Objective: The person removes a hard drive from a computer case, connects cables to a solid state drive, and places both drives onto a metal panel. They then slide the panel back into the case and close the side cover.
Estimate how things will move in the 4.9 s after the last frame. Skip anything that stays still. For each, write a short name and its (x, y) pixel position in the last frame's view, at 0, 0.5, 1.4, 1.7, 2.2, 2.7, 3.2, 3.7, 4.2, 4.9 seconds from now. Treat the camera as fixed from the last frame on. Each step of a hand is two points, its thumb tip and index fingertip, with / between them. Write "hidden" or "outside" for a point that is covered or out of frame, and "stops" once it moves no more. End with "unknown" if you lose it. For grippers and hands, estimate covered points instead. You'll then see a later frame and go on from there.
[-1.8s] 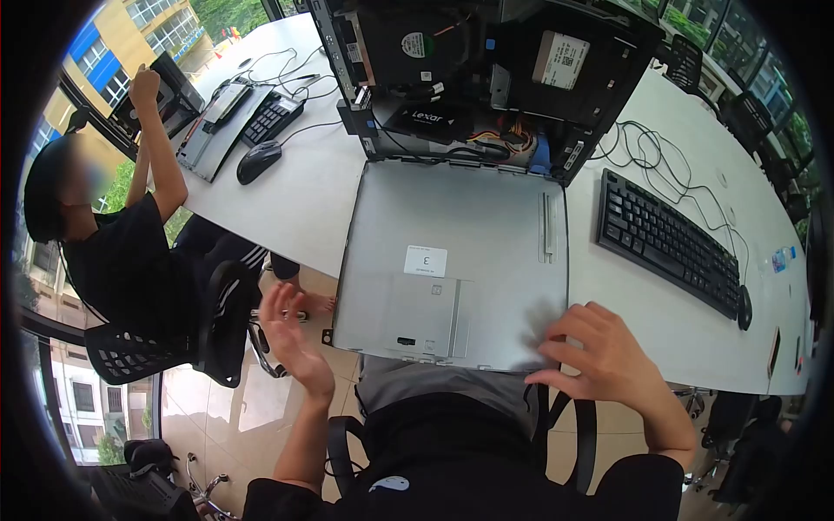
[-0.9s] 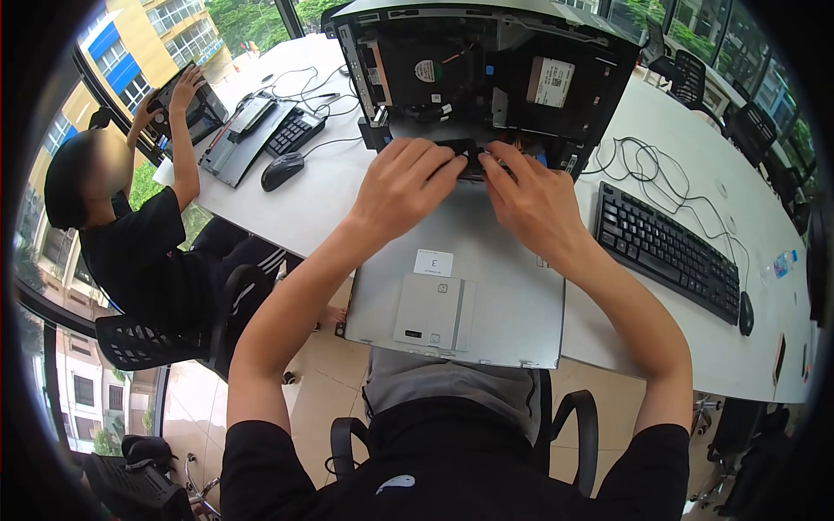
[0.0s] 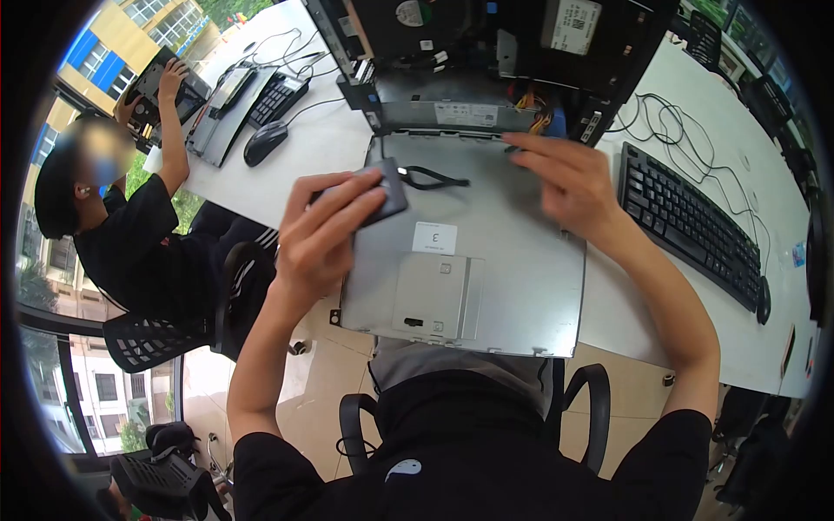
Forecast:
black Lexar solid state drive: (366, 197) (413, 216) (405, 206) (404, 197) (419, 203) stops
slim black drive with white label and blue tab: (575, 31) (575, 31) (575, 31) (575, 31) (575, 31) (576, 30) (569, 29) (562, 28) (553, 32) (532, 182)
black SATA data cable: (437, 180) (438, 170) (464, 160) stops
left hand: (349, 214)/(376, 188) (397, 231)/(434, 222) (386, 222)/(426, 211) (405, 235)/(423, 195) (497, 19)/outside (544, 20)/outside (541, 19)/outside (516, 12)/outside (501, 19)/outside (475, 149)/(471, 127)
right hand: (545, 169)/(519, 153) (472, 223)/(460, 192) (496, 204)/(490, 167) (509, 180)/(504, 150) (713, 27)/(705, 6) (652, 24)/(650, 11) (668, 27)/(661, 26) (671, 29)/(661, 29) (676, 32)/(660, 26) (687, 33)/(674, 25)

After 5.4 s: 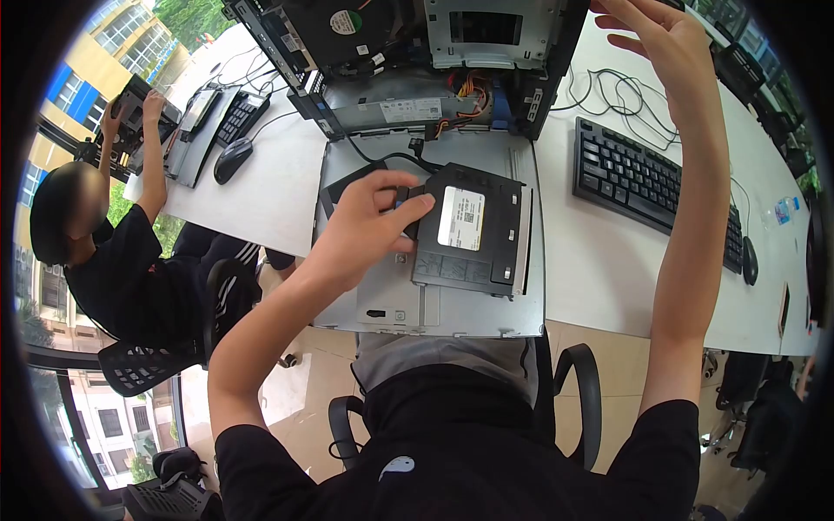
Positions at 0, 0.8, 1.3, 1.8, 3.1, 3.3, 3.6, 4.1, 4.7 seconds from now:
slim black drive with white label and blue tab: (467, 227) (475, 239) (480, 208) (483, 193) (473, 193) stops
left hand: (429, 194)/(423, 194) (468, 294)/(496, 200) (482, 261)/(496, 151) (487, 251)/(485, 153) (371, 229)/(372, 185) stops
right hand: outside outside outside outside (495, 241)/(484, 159) (495, 242)/(485, 163) (496, 242)/(484, 165) stops

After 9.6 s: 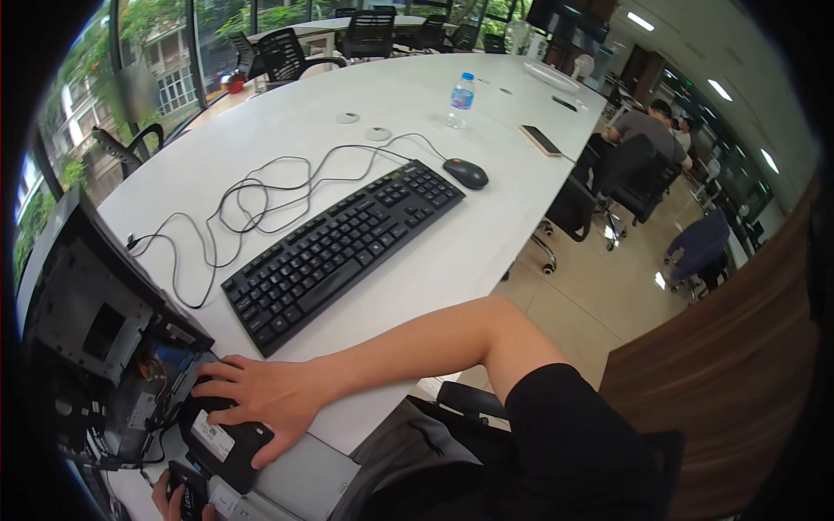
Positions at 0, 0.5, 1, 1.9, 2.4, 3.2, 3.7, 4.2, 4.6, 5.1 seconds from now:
black Lexar solid state drive: (188, 494) (186, 495) (186, 496) (186, 500) (186, 499) (168, 503) stops
black SATA data cable: (160, 438) (160, 438) (160, 438) (160, 438) (160, 438) (160, 438) (154, 443) (147, 476) (158, 481) (159, 480)
left hand: (203, 501)/(181, 482) (215, 511)/(178, 485) (206, 506)/(172, 482) (210, 509)/(175, 486) (213, 508)/(173, 482) (189, 511)/(145, 485) (188, 513)/(142, 484) (192, 520)/(137, 488) stops
right hand: (268, 463)/(216, 419) (259, 460)/(207, 422) (261, 453)/(204, 424) (264, 456)/(208, 425) (264, 454)/(204, 428) (167, 436)/(147, 410) (145, 430)/(138, 414) (153, 488)/(140, 481) (166, 498)/(151, 492) (167, 497)/(153, 492)

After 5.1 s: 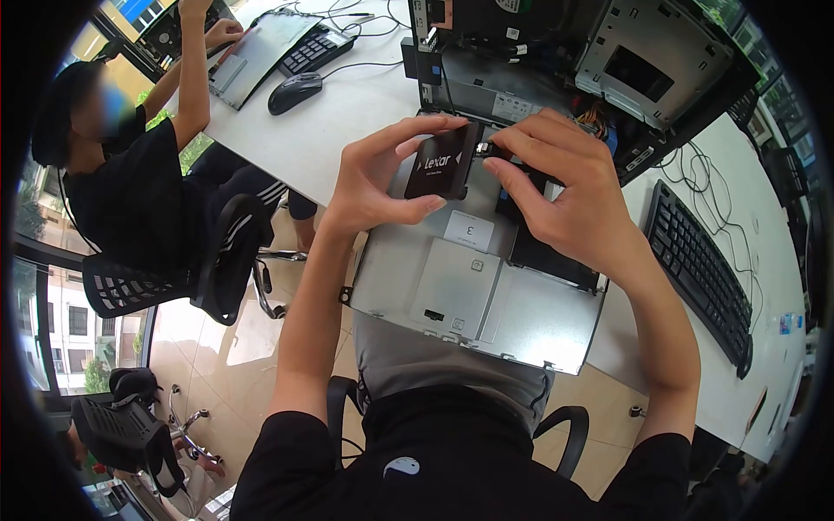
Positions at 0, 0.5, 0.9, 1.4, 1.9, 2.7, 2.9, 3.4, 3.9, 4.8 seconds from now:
black Lexar solid state drive: (442, 163) (440, 162) (440, 164) (440, 166) (434, 166) (435, 168) (435, 168) (433, 161) (422, 145) (427, 146)
black SATA data cable: (485, 148) (486, 148) (487, 149) (485, 148) (482, 153) (483, 161) (483, 161) (478, 147) (485, 136) (492, 129)
left hand: (437, 205)/(443, 117) (436, 205)/(443, 116) (437, 205)/(444, 116) (444, 214)/(457, 131) (446, 208)/(455, 134) (440, 205)/(454, 136) (440, 205)/(453, 137) (449, 198)/(452, 129) (442, 182)/(428, 107) (453, 185)/(443, 105)
right hand: (493, 169)/(498, 147) (495, 169)/(497, 146) (496, 169)/(500, 150) (494, 168)/(498, 149) (490, 171)/(495, 154) (488, 182)/(494, 167) (489, 180)/(495, 164) (491, 169)/(487, 148) (551, 149)/(547, 122) (572, 177)/(569, 145)

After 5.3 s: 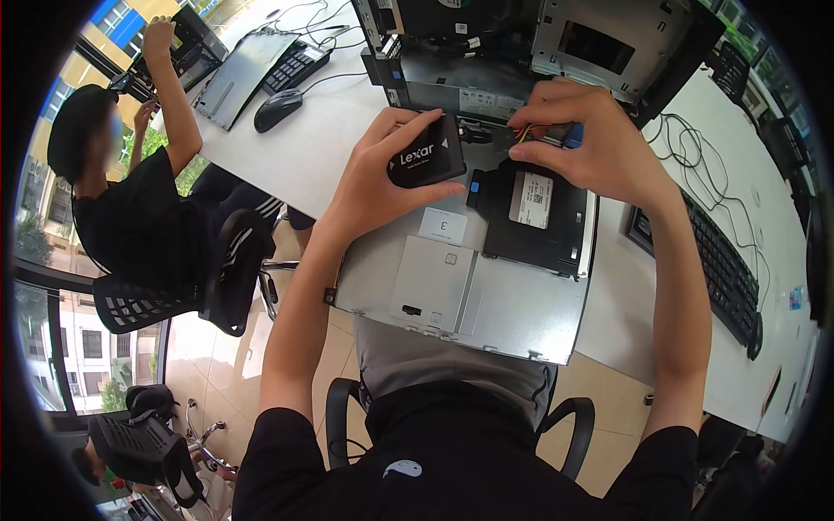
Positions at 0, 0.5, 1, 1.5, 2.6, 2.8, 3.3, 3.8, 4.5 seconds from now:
black Lexar solid state drive: (424, 154) (442, 144) (441, 143) (442, 145) (442, 146) (441, 154) (444, 149) (446, 149) (443, 136)
black SATA data cable: (480, 130) (488, 126) (487, 125) (487, 128) (491, 126) (490, 129) (494, 123) stops
left hand: (454, 188)/(441, 112) (467, 181)/(461, 101) (465, 180)/(462, 102) (467, 182)/(465, 106) (438, 181)/(436, 109) (434, 188)/(429, 117) (441, 185)/(436, 115) (442, 184)/(435, 113) (421, 137)/(413, 109)
right hand: (519, 155)/(520, 129) (507, 157)/(504, 132) (506, 153)/(504, 131) (506, 160)/(502, 135) (513, 153)/(508, 131) stops

